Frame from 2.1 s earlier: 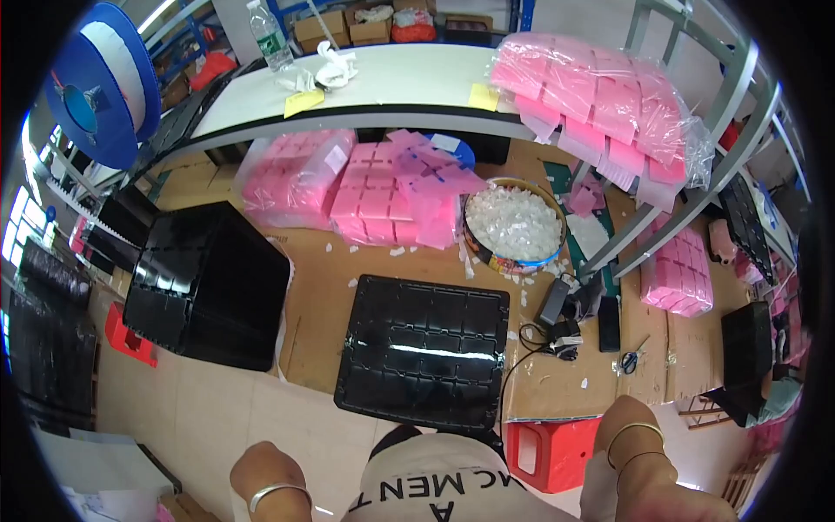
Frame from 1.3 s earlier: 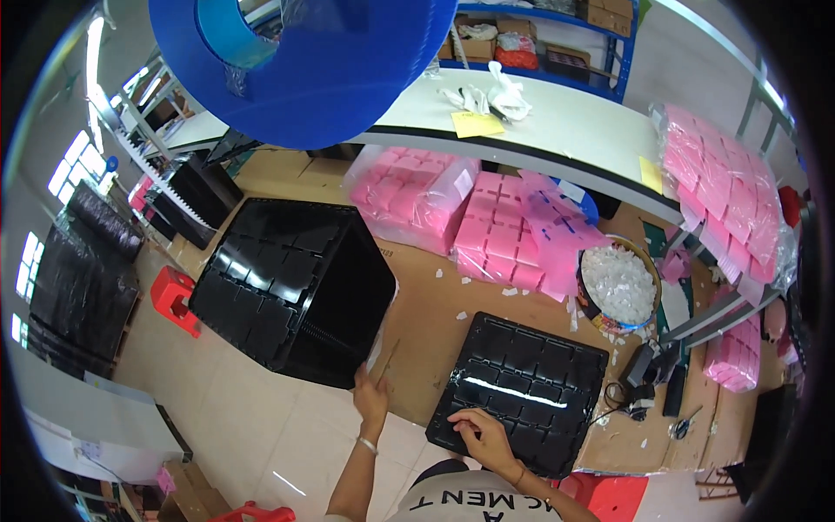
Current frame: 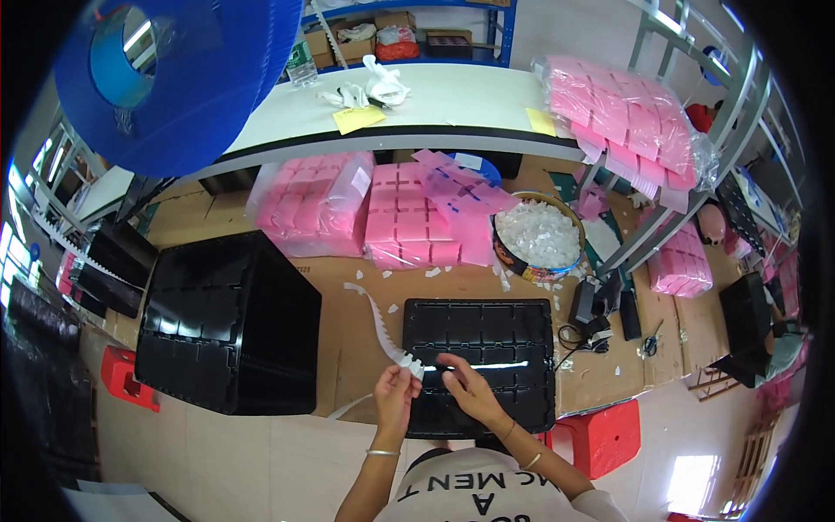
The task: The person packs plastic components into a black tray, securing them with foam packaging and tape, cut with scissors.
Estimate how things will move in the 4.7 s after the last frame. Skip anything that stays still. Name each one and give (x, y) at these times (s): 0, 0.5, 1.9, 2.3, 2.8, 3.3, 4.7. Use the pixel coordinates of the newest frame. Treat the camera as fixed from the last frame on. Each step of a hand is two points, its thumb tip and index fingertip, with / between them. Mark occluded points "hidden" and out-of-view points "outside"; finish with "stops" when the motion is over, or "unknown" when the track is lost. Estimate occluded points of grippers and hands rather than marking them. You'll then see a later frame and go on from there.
white strip of adhesive tabs: (389, 346) (387, 361) (352, 400) stops
small white adhesive tab: hidden hidden hidden (429, 393) (429, 319) (427, 318) (426, 372)
left hand: (406, 368)/(406, 366) (410, 386)/(414, 385) (399, 421)/(396, 415) (400, 419)/(398, 414) stops
right hand: (448, 375)/(445, 359) (429, 393)/(431, 389) (429, 339)/(428, 333) (432, 386)/(433, 384) (433, 314)/(432, 312) (432, 318)/(432, 313) (435, 370)/(433, 368)

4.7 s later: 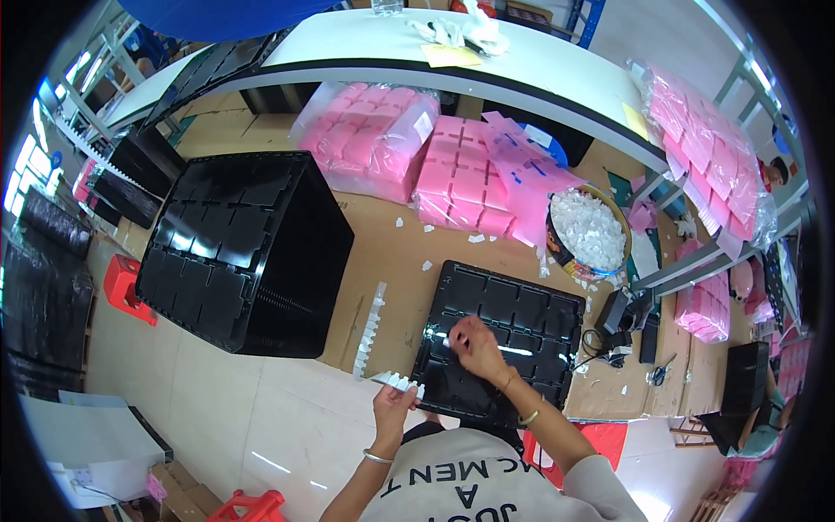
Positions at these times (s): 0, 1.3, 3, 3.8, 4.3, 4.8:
small white adhesive tab: (447, 342) (463, 284) (455, 314) (461, 286) hidden hidden
left hand: (415, 387)/(412, 383) (421, 388)/(416, 385) (388, 391)/(391, 391) (416, 403)/(412, 402) stops
right hand: (457, 342)/(456, 340) (471, 281)/(472, 276) (466, 309)/(466, 307) (464, 281)/(467, 278) (467, 291)/(467, 288) (431, 402)/(428, 395)

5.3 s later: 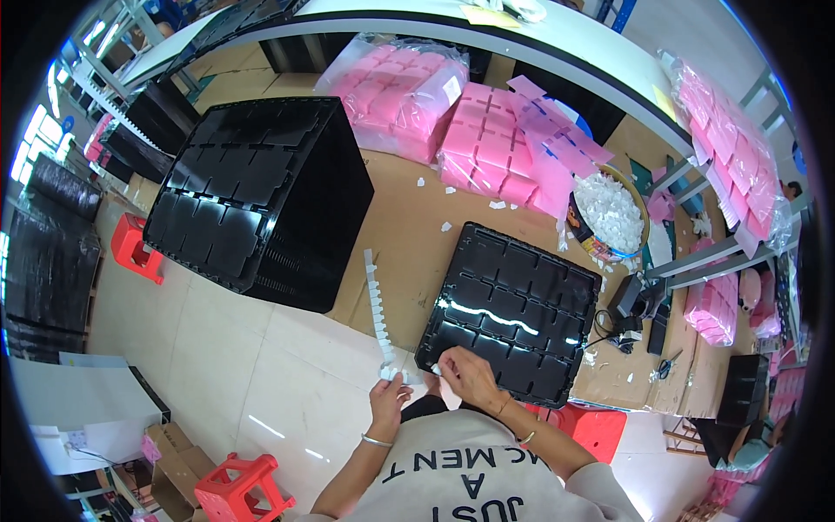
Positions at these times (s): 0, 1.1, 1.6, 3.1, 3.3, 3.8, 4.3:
white strip of adhesive tabs: (382, 333) (386, 330) (454, 327) (540, 400) (562, 389) (594, 353) (527, 316)
left hand: (399, 374)/(404, 376) (418, 378)/(418, 374) (447, 370)/(450, 369) (465, 387)/(455, 374) (483, 384)/(467, 361) (513, 375)/(501, 346) (452, 333)/(446, 322)
right hand: (444, 365)/(445, 363) (452, 364)/(455, 362) (467, 371)/(469, 366) (547, 388)/(548, 384) (555, 371)/(556, 367) (527, 371)/(527, 362) (581, 300)/(581, 299)

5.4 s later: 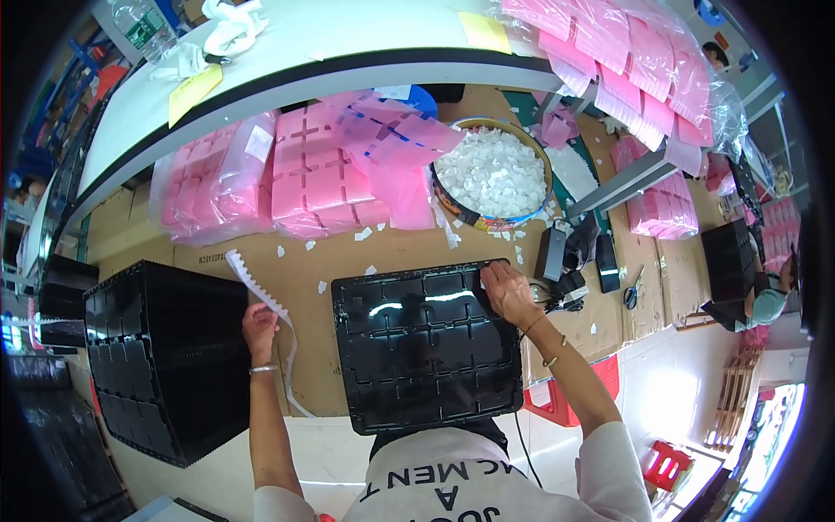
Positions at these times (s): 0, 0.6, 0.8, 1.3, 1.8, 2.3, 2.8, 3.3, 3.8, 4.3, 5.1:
pink slotted foam sheet: (391, 146) (391, 146) (391, 146) (391, 146) (384, 159) (339, 180) (349, 177) (344, 173) (329, 160) (329, 171) (361, 224)
left hand: (277, 313)/(267, 304) (298, 323)/(282, 312) (344, 296)/(342, 287) (392, 232)/(396, 230) (345, 201)/(328, 197) (275, 229)/(273, 231) (278, 229)/(283, 239) (262, 206)/(256, 213) (242, 189)/(247, 207) (237, 210)/(244, 226) (305, 300)/(314, 307)
right hand: (487, 280)/(490, 278) (499, 268)/(497, 266) (504, 219)/(503, 214) (491, 189)/(493, 190) (390, 150)/(394, 123) (365, 240)/(364, 219) (415, 216)/(416, 222) (421, 196)/(433, 203) (419, 157)/(420, 179) (421, 160)/(417, 185) (447, 249)/(445, 262)

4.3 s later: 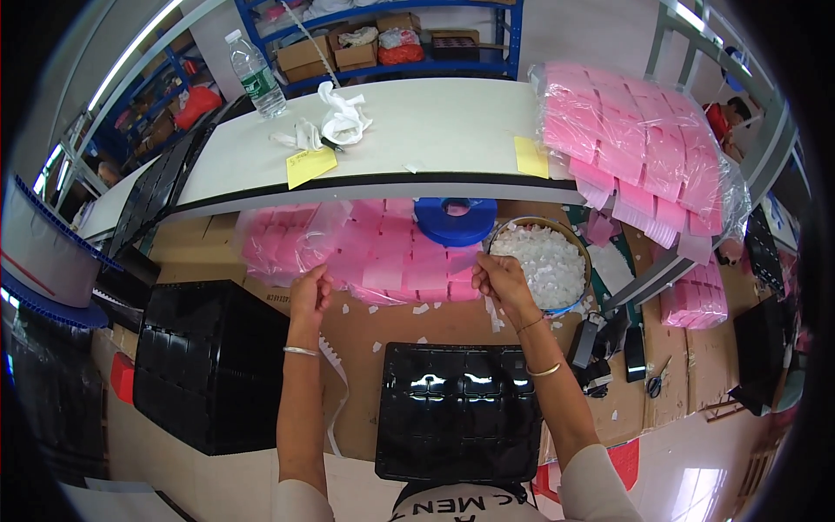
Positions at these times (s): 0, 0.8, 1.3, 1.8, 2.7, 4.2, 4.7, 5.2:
pink slotted foam sheet: (404, 251) (423, 300) (441, 344) (455, 389) (459, 408) stops
left hand: (322, 265)/(326, 280) (362, 354)/(368, 362) (373, 404)/(377, 412) (387, 441)/(390, 448) (391, 456)/(389, 459) (414, 408)/(412, 400) (399, 363)/(381, 351) (399, 353)/(387, 346)
right hand: (480, 254)/(475, 274) (492, 332)/(489, 342) (510, 396)/(508, 407) (521, 444)/(521, 452) (520, 465)/(517, 474) (511, 415)/(513, 410) (536, 366)/(545, 354) (527, 361)/(544, 346)

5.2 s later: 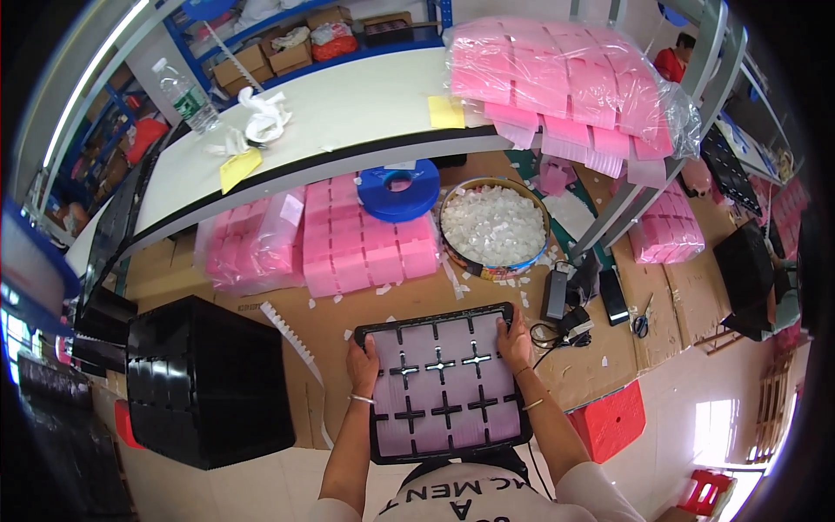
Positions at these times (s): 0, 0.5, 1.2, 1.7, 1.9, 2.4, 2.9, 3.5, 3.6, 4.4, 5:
black plastic tray: (442, 382) (441, 379) (441, 385) (441, 372) (447, 373) (387, 355) (180, 417) (172, 377) stops
pink slotted foam sheet: (442, 384) (441, 378) (441, 383) (441, 371) (447, 372) (385, 359) hidden hidden hidden hidden hidden
left hand: (370, 337)/(358, 332) (399, 421)/(351, 388) (393, 441)/(360, 396) (389, 422)/(359, 382) (394, 427)/(361, 388) (339, 458)/(333, 438) (219, 492)/(215, 476) (192, 443)/(171, 451) (190, 443)/(170, 451) (186, 441)/(168, 449) (322, 383)/(315, 387)
right hand: (500, 320)/(514, 302) (495, 408)/(535, 362) (507, 424)/(536, 376) (512, 405)/(531, 362) (526, 399)/(532, 361) (488, 453)/(476, 377) (385, 431)/(374, 412) (431, 430)/(422, 421) (432, 429)/(423, 421) (431, 438)/(424, 432) (433, 434)/(425, 429)

